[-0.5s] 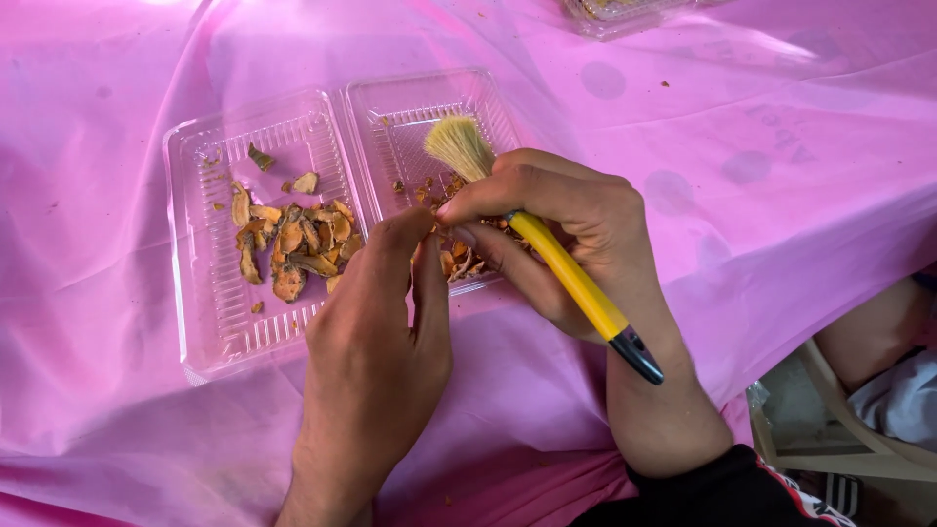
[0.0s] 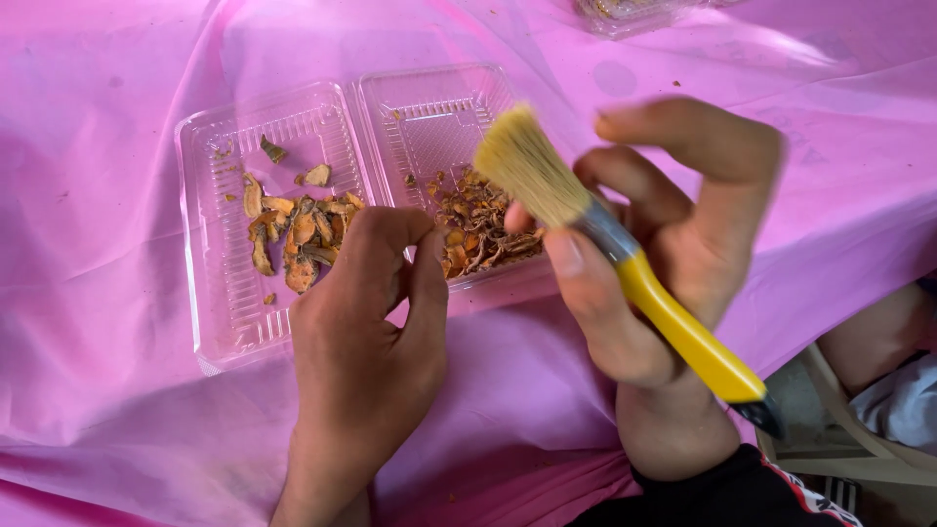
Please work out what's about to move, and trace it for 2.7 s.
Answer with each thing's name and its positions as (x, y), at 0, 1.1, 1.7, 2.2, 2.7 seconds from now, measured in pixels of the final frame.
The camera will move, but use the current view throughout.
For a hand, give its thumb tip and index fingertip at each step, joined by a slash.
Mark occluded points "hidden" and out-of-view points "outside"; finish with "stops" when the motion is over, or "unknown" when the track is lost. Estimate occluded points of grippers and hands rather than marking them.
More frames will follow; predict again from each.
yellow-handled paintbrush: (632, 272) (593, 324) (578, 289) (593, 333) (581, 374)
small dried root slice: hidden (425, 238) (454, 242) (433, 247) (416, 254)
left hand: (436, 246)/(435, 247) (410, 256)/(420, 257) (445, 265)/(451, 275) (431, 274)/(421, 292) (412, 287)/(411, 297)
right hand: (564, 231)/(638, 138) (496, 303)/(491, 286) (486, 254)/(481, 236) (505, 278)/(542, 219) (486, 326)/(472, 307)

